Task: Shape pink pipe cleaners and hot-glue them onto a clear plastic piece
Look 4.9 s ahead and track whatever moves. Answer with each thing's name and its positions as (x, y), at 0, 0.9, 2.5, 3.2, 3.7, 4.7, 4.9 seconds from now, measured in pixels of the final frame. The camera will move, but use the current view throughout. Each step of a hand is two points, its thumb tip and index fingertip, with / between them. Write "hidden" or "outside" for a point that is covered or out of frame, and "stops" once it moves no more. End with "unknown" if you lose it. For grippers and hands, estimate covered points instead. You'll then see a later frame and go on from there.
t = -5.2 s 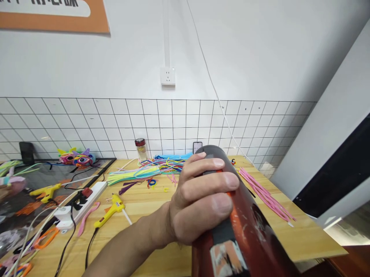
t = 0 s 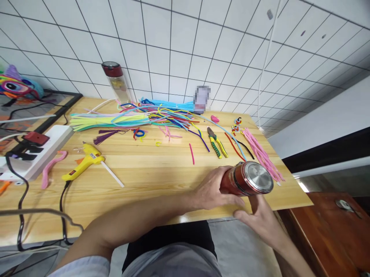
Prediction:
red thermos body: (233, 181) (235, 104) (238, 104) stops
red and steel thermos lid: (255, 178) (244, 87) (247, 90) stops
left hand: (248, 208)/(237, 169) (206, 163)/(195, 182) (210, 168)/(197, 181) (211, 170)/(198, 181) (211, 170)/(199, 181) (213, 172)/(198, 182) (216, 176)/(200, 186)
right hand: (232, 202)/(240, 177) (226, 111)/(237, 107) (207, 163)/(204, 156) (207, 165)/(204, 162) (210, 165)/(204, 165) (203, 164)/(200, 164) (200, 161)/(200, 164)

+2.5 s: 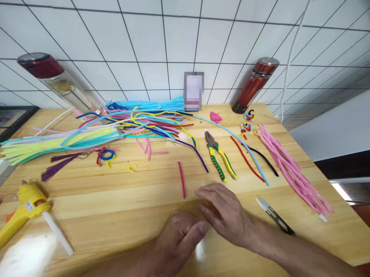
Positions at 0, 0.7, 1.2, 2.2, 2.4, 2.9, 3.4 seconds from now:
short hot-pink pipe cleaner: (182, 179) (182, 179) (182, 179) (182, 179) (182, 179) (177, 172) hidden
left hand: (204, 224)/(185, 244) (206, 229)/(186, 243) (208, 228)/(187, 246) (212, 225)/(188, 241) (217, 232)/(191, 249) (218, 268)/(193, 266) (169, 169)/(172, 175)
right hand: (202, 204)/(196, 196) (204, 204)/(197, 201) (208, 202)/(198, 204) (198, 200)/(194, 197) (194, 193)/(195, 195) (183, 178)/(183, 179) (173, 188)/(179, 186)

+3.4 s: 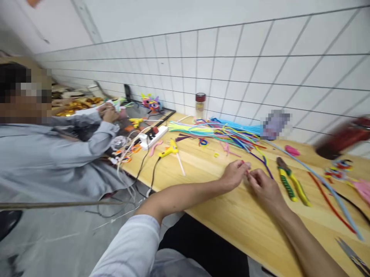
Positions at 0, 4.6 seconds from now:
left hand: (249, 163)/(248, 169) (252, 165)/(242, 174)
right hand: (248, 176)/(250, 179) (255, 183)/(253, 185)

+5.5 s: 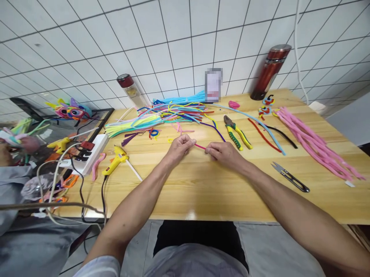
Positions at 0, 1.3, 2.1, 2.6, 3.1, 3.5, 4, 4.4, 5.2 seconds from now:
left hand: (197, 140)/(188, 145) (199, 142)/(193, 149) (199, 142)/(195, 152) (202, 143)/(197, 148) (202, 145)/(198, 148) (201, 142)/(193, 148) stops
right hand: (207, 150)/(208, 157) (206, 149)/(208, 158) (208, 146)/(208, 149) (207, 146)/(207, 149) (207, 148)/(207, 150) (206, 147)/(207, 146) (209, 147)/(209, 148) (208, 147)/(208, 149) (207, 147)/(206, 147)

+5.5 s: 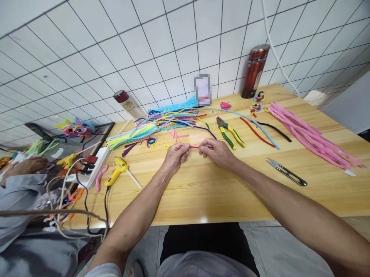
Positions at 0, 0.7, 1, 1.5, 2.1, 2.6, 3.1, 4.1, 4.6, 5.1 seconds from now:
short hot-pink pipe cleaner: (192, 147) (192, 146) (192, 146) (193, 143) (187, 146) (191, 147) (193, 145) (223, 122) (234, 126) (234, 126)
round clear plastic piece: hidden hidden hidden (152, 143) (152, 143) (152, 143) (152, 143) (154, 135) (187, 140) (191, 142)
left hand: (190, 145)/(187, 151) (190, 144)/(187, 151) (191, 145)/(188, 148) (187, 142)/(188, 144) (194, 146)/(194, 154) (194, 146)/(195, 155) (196, 148)/(197, 156) (153, 135)/(157, 124) (171, 139)/(185, 131) (176, 140)/(181, 143)
right hand: (201, 149)/(201, 151) (200, 149)/(200, 151) (200, 148)/(201, 148) (204, 145)/(204, 147) (201, 147)/(200, 150) (203, 148)/(203, 150) (198, 148)/(200, 148) (214, 124)/(217, 118) (182, 152)/(191, 126) (188, 152)/(194, 125)

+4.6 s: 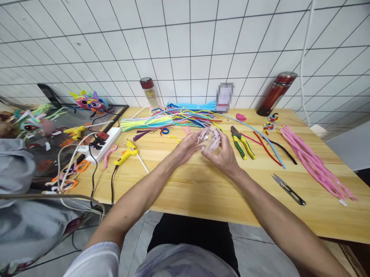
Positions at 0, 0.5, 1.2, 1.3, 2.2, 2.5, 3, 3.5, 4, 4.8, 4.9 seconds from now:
round clear plastic piece: (209, 140) (211, 143) (207, 146) (208, 146) (207, 146) (207, 149) (206, 152) (206, 151) (201, 145) (127, 107) (97, 113)
left hand: (201, 136)/(209, 132) (202, 137)/(202, 141) (199, 141)/(200, 146) (200, 141)/(201, 146) (199, 139)/(204, 141) (200, 141)/(203, 143) (207, 152)/(208, 149) (208, 153)/(206, 154) (201, 143)/(201, 147) (123, 110)/(138, 111) (81, 115)/(105, 115)
right hand: (201, 150)/(214, 128) (205, 151)/(217, 128) (203, 155)/(210, 133) (201, 156)/(209, 133) (217, 139)/(216, 140) (216, 141)/(214, 142) (211, 147)/(210, 143) (211, 146)/(209, 146) (262, 143)/(262, 143) (161, 164)/(162, 166) (148, 162)/(150, 162)

